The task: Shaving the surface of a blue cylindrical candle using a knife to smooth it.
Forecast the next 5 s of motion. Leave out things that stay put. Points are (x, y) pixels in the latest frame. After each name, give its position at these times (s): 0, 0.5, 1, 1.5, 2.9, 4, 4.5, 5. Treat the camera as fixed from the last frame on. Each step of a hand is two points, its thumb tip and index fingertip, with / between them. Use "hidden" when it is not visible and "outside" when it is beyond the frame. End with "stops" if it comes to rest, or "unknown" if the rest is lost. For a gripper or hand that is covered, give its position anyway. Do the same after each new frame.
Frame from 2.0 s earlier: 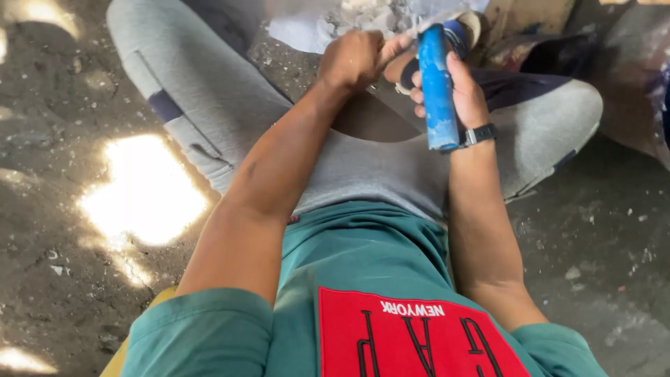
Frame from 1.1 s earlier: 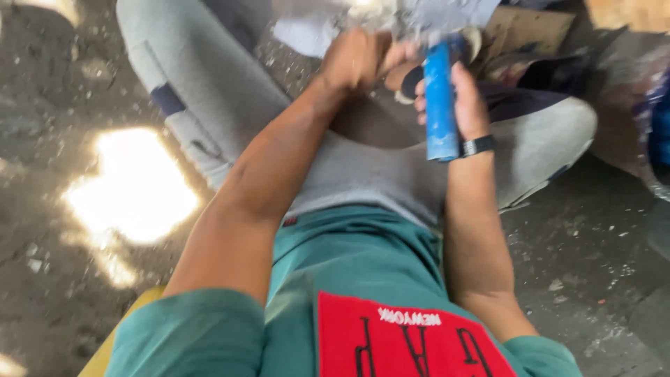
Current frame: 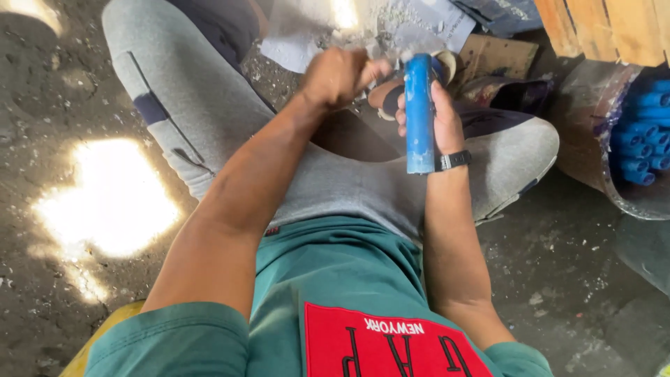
knife with wooden handle: (403, 57) (432, 119) (430, 94) (404, 47) (433, 125) (436, 145) (432, 146) (428, 147)
left hand: (392, 67)/(360, 80) (402, 130)/(408, 84) (409, 106)/(381, 99) (385, 62)/(354, 66) (411, 133)/(387, 110) (407, 150)/(397, 120) (393, 86)/(361, 94) (401, 138)/(377, 125)
right hand: (436, 82)/(406, 86) (440, 81)/(405, 94) (436, 84)/(407, 90) (432, 88)/(399, 103) (437, 84)/(405, 107) (442, 79)/(410, 89) (431, 83)/(400, 98) (433, 85)/(406, 91)

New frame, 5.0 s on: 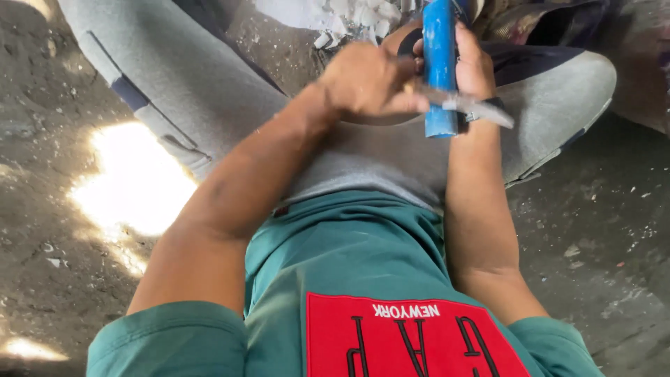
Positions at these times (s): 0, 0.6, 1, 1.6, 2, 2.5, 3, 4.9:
blue cylindrical candle: (440, 67) (445, 75) (442, 72) (445, 65) (450, 69) (450, 71) (455, 67) (445, 82)
knife with wooden handle: (456, 102) hidden hidden (460, 102) (463, 95) (458, 86) (453, 77) (443, 33)
left hand: (424, 95)/(395, 81) (392, 17)/(383, 16) unknown
right hand: (462, 23)/(429, 35) (464, 19)/(424, 42) (461, 15)/(420, 39) (471, 14)/(434, 27) (480, 14)/(437, 33) (482, 15)/(445, 32) (493, 11)/(453, 24) (467, 16)/(431, 34)

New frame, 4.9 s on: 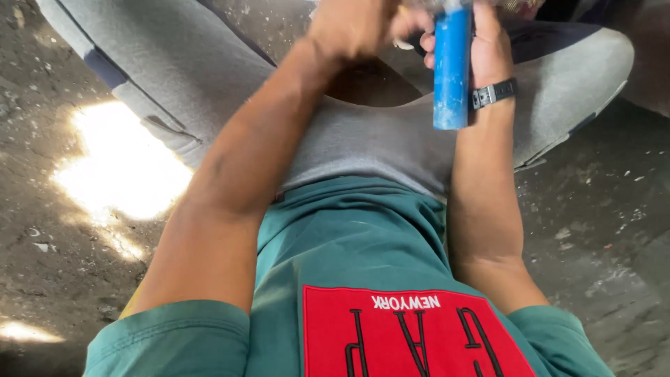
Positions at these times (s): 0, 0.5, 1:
blue cylindrical candle: (451, 60) (450, 52) (454, 47)
left hand: (434, 50)/(422, 5) (423, 15)/(413, 16) unknown
right hand: outside/(437, 6) outside/(429, 18) outside/(439, 1)

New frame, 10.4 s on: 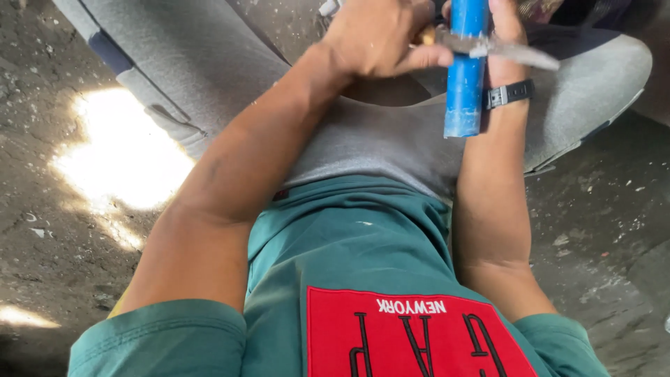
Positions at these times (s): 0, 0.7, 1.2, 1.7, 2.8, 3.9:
blue cylindrical candle: (466, 61) (470, 56) (467, 40) (465, 52) (462, 57) (470, 57)
knife with wooden handle: (484, 47) (488, 44) (491, 42) outside outside outside
right hand: outside/(458, 5) outside/(461, 3) outside outside/(450, 0) outside outside

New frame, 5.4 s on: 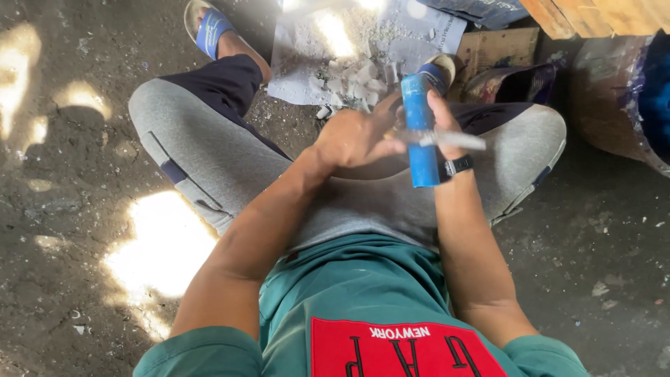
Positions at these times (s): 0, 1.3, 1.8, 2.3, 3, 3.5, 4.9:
knife with wooden handle: (432, 138) (428, 130) (404, 80) (421, 117) (402, 89) (399, 89) (428, 132)
left hand: (400, 149)/(404, 107) (399, 145)/(384, 134) (379, 104)/(356, 103) (390, 140)/(387, 101) (391, 107)/(366, 109) (383, 108)/(363, 113) (404, 149)/(376, 135)

